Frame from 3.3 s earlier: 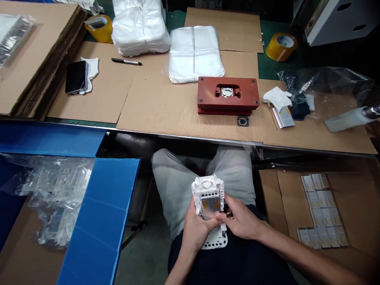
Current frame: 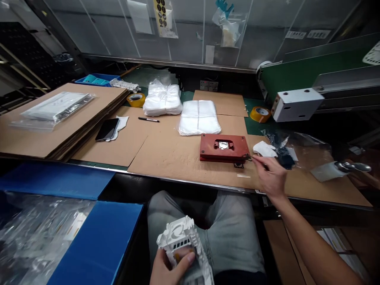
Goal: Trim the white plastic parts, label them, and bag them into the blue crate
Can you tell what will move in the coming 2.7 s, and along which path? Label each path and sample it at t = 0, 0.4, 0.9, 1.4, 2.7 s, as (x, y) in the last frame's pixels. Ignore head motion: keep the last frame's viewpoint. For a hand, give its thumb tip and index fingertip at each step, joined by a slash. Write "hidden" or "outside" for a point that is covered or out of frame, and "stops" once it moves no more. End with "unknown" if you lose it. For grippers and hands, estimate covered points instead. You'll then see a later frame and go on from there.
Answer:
trimming knife: hidden (238, 247) (224, 254) stops
black square fan frame: (248, 158) (205, 248) (190, 256) (191, 256) (194, 254)
left hand: (190, 244)/(178, 238) (194, 250)/(187, 247) (193, 257)/(186, 253) (192, 255)/(186, 249) (194, 253)/(189, 248)
right hand: (255, 162)/(250, 158) (214, 243)/(216, 217) (200, 251)/(204, 225) (200, 249)/(204, 224) (201, 247)/(205, 223)

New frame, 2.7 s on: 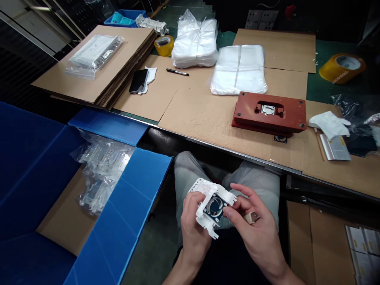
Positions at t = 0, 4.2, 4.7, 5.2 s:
trimming knife: (251, 218) (230, 67) (233, 64) (221, 173)
black square fan frame: (216, 207) (275, 138) stops
clear plastic bag: hidden (224, 71) (217, 58) (217, 144)
right hand: (226, 206)/(230, 186) (222, 74)/(225, 73) (209, 50)/(212, 55) (202, 176)/(208, 184)

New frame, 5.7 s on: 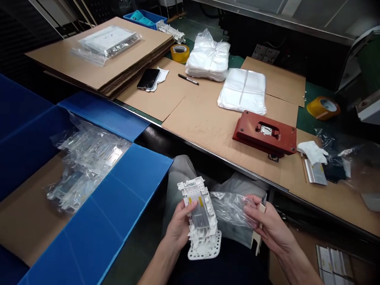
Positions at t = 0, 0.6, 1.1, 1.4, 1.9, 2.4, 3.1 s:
white plastic housing with label: (201, 218) (218, 223) (208, 226) (213, 223) (221, 215) (220, 204) (214, 198)
trimming knife: (260, 223) (260, 219) (253, 223) (232, 265) (250, 229) (241, 220) (239, 244)
clear plastic bag: (230, 208) (261, 204) (240, 198) (239, 207) (219, 205) (220, 197) (214, 208)
left hand: (196, 201)/(197, 196) (220, 232)/(224, 196) (213, 206)/(205, 193) (207, 198)/(206, 200) (202, 205)/(199, 213) (226, 224)/(226, 233) unknown
right hand: (246, 203)/(244, 204) (241, 215)/(231, 216) (239, 217)/(242, 230) (222, 252)/(217, 249) (230, 225)/(228, 225) (226, 216)/(227, 224) (231, 230)/(219, 228)

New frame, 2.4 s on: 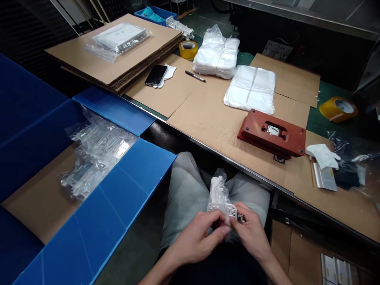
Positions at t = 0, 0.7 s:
white plastic housing with label: (220, 201) (215, 195)
trimming knife: (241, 219) (237, 242)
clear plastic bag: (220, 195) (214, 205)
right hand: (226, 214)/(226, 222) (230, 228)/(218, 225)

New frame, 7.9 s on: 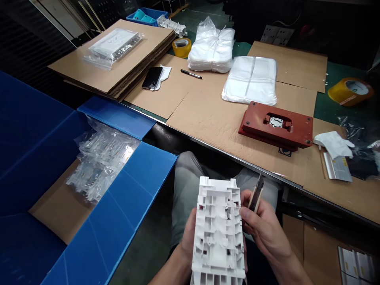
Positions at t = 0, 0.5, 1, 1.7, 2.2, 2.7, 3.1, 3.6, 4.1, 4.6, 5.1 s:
white plastic housing: (218, 231) (216, 231) (220, 225) (212, 217) (193, 211) (209, 208) (208, 203) (210, 208) (224, 215) (231, 218) (232, 224)
trimming knife: (256, 196) (252, 193) (247, 189) (249, 187) (261, 205) (258, 198) (249, 201) (250, 202) (246, 196) (258, 209) (260, 208)
left hand: (210, 205)/(242, 236) (226, 223)/(241, 249) (206, 198)/(243, 221) (186, 193)/(227, 195) (161, 193)/(213, 191) (216, 243)/(208, 188) (216, 233)/(212, 191) (219, 246)/(220, 210) unknown
right hand: (239, 208)/(239, 209) (235, 202)/(240, 209) (234, 192)/(236, 199) (243, 194)/(240, 182) (269, 221)/(255, 196) (265, 211)/(255, 194) (253, 210)/(247, 196) (254, 211)/(248, 197) (244, 208)/(236, 207) (240, 229)/(240, 211) (243, 234)/(240, 215)

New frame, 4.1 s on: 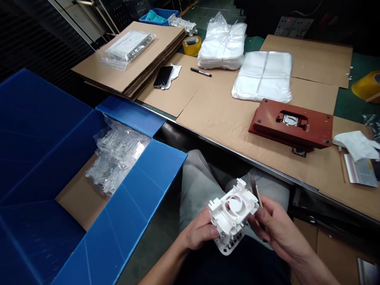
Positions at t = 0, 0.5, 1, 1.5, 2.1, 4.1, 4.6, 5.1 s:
white plastic housing: (233, 212) (241, 215) (242, 222) (240, 218) (241, 217) hidden hidden (191, 196)
trimming knife: (257, 195) (270, 209) (272, 208) (270, 205) (273, 203) (248, 214) (248, 212) (251, 213)
right hand: (255, 207)/(246, 205) (251, 227)/(250, 210) (253, 232)/(250, 214) (254, 227)/(249, 214) (258, 220)/(250, 211) (263, 221)/(256, 215) (267, 223)/(255, 212) (272, 225)/(252, 209)

